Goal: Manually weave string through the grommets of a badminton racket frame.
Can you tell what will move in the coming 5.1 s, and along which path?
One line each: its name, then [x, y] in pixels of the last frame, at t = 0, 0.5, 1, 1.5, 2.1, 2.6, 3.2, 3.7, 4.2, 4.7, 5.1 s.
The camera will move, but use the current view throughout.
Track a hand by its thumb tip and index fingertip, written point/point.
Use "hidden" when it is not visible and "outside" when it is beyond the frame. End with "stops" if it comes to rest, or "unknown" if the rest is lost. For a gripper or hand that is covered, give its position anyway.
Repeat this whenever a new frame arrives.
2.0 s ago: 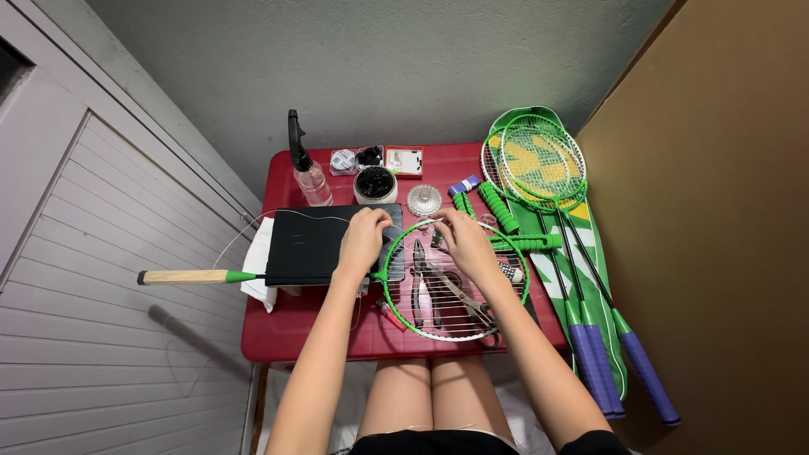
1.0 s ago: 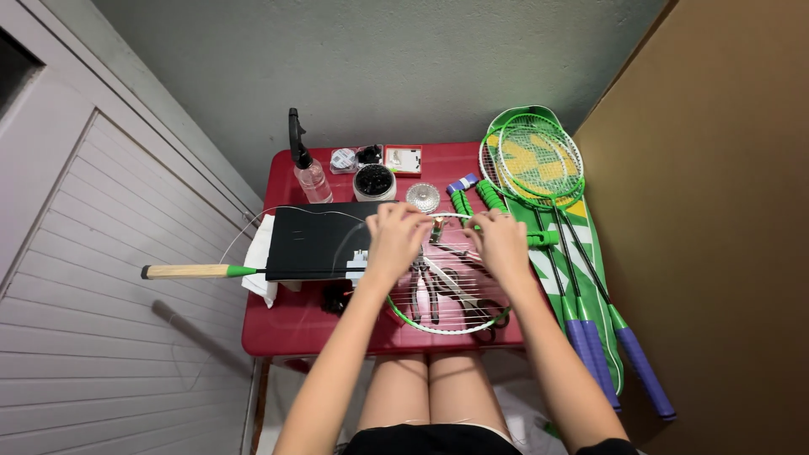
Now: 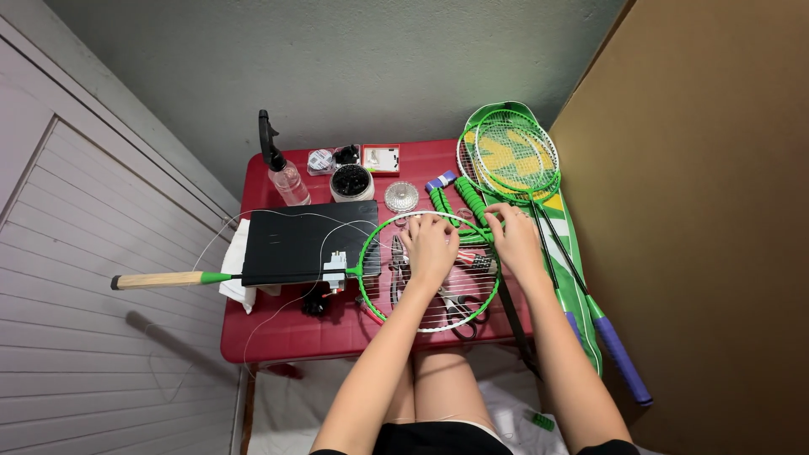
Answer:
thin white racket string: [411, 222] [411, 227] [394, 229] stops
left hand: [456, 232]/[450, 234] [465, 232]/[458, 234] [450, 248]/[439, 233] [366, 285]/[353, 258] stops
right hand: [488, 216]/[490, 211] [482, 220]/[481, 218] [501, 208]/[495, 211] [633, 137]/[631, 138] [471, 226]/[471, 226] [559, 149]/[553, 147] [498, 215]/[492, 213] [513, 174]/[507, 170] [525, 199]/[519, 196] [492, 202]/[486, 202] [504, 206]/[500, 210]

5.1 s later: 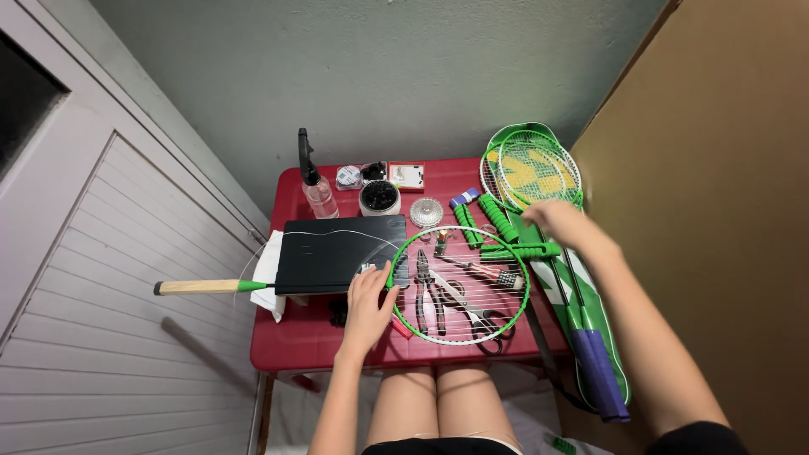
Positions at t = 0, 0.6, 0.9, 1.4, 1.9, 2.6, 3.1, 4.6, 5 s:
thin white racket string: [420, 239] [418, 238] [421, 239] [396, 247] [388, 241] [389, 235] [394, 232] [420, 239] [420, 238]
left hand: [397, 290]/[389, 264] [397, 287]/[388, 263] [395, 284]/[385, 261] [308, 309]/[283, 292] [321, 335]/[307, 309] [268, 341]/[262, 315] [290, 380]/[307, 335] [394, 273]/[397, 253] [394, 272]/[395, 253]
right hand: [532, 217]/[528, 220] [531, 202]/[523, 197] [513, 233]/[512, 231] [537, 228]/[535, 226] [535, 227]/[535, 228] [533, 229]/[534, 230] [552, 217]/[556, 220] [584, 204]/[584, 205] [501, 231]/[499, 229]

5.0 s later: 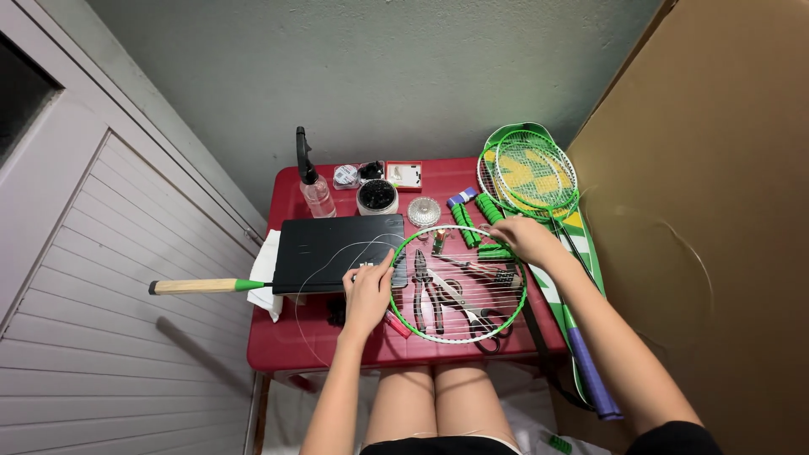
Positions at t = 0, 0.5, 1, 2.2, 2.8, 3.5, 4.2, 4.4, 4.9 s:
right hand: [498, 231]/[496, 229] [574, 188]/[576, 189] [500, 235]/[498, 232] [590, 202]/[599, 204] [548, 219]/[546, 218] [516, 230]/[512, 228] [499, 229]/[499, 227] [517, 226]/[515, 228] [534, 207]/[527, 205]

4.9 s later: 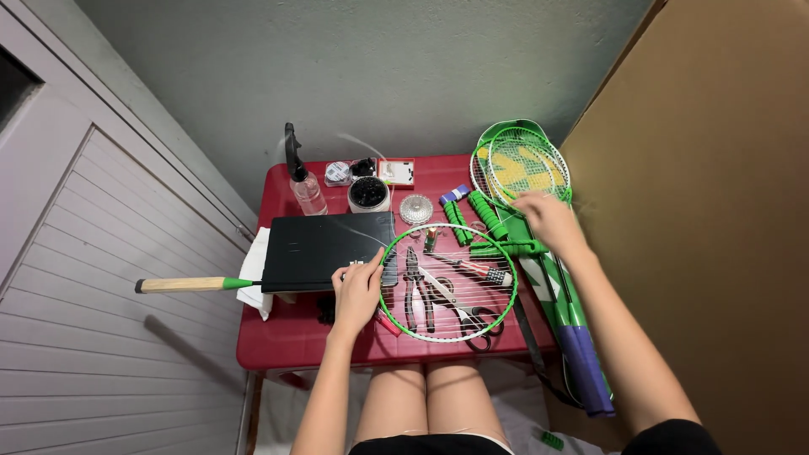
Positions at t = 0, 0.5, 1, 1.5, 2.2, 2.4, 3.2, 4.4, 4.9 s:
thin white racket string: [411, 235] [411, 235] [410, 234] [410, 235] [410, 234] [410, 234] [412, 234] [446, 234] [445, 235]
left hand: [380, 270]/[383, 251] [380, 270]/[383, 251] [381, 270]/[383, 251] [380, 270]/[383, 251] [377, 270]/[379, 252] [374, 270]/[380, 254] [375, 270]/[380, 254] [390, 250]/[386, 241] [389, 250]/[388, 244]
right hand: [525, 205]/[519, 203] [570, 205]/[573, 207] [498, 233]/[498, 229] [530, 203]/[526, 200] [556, 199]/[558, 200] [498, 223]/[493, 219] [502, 214]/[497, 212] [515, 225]/[510, 224] [498, 216]/[499, 214]

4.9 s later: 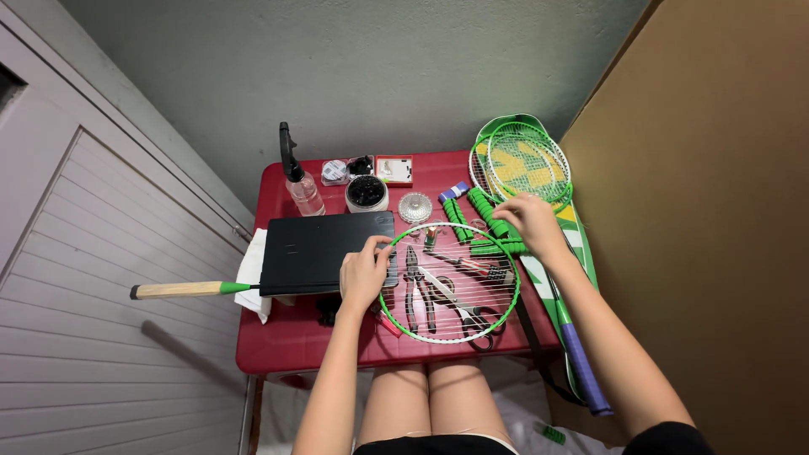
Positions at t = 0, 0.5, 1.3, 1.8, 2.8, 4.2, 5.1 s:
thin white racket string: [445, 233] [443, 233] [443, 233] [443, 233] [409, 236] [406, 239] [343, 233]
left hand: [389, 249]/[388, 243] [391, 249]/[390, 242] [391, 249]/[390, 243] [392, 249]/[390, 243] [393, 249]/[391, 242] [399, 244]/[392, 239] [251, 231]/[239, 237]
right hand: [498, 212]/[498, 210] [478, 222]/[479, 218] [482, 221]/[470, 208] [477, 224]/[466, 211] [414, 240]/[423, 214] [410, 240]/[418, 213] [507, 292]/[518, 279]

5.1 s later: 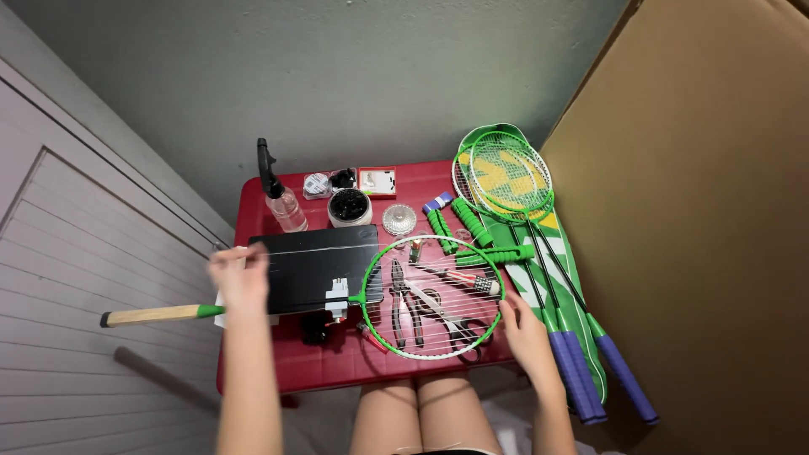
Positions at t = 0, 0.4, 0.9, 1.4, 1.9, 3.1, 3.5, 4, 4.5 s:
thin white racket string: [335, 248] [320, 248] [394, 248] [312, 256] [365, 235] [305, 232] [370, 238] [373, 237] [298, 251]
left hand: [240, 249]/[228, 255] [174, 244]/[168, 239] [389, 245]/[384, 242] [196, 273]/[193, 276] [337, 255]/[335, 229] [105, 284]/[101, 287] [340, 257]/[343, 239] [358, 233]/[350, 231] [172, 267]/[169, 271]
right hand: [503, 304]/[513, 290] [505, 306]/[497, 306] stops

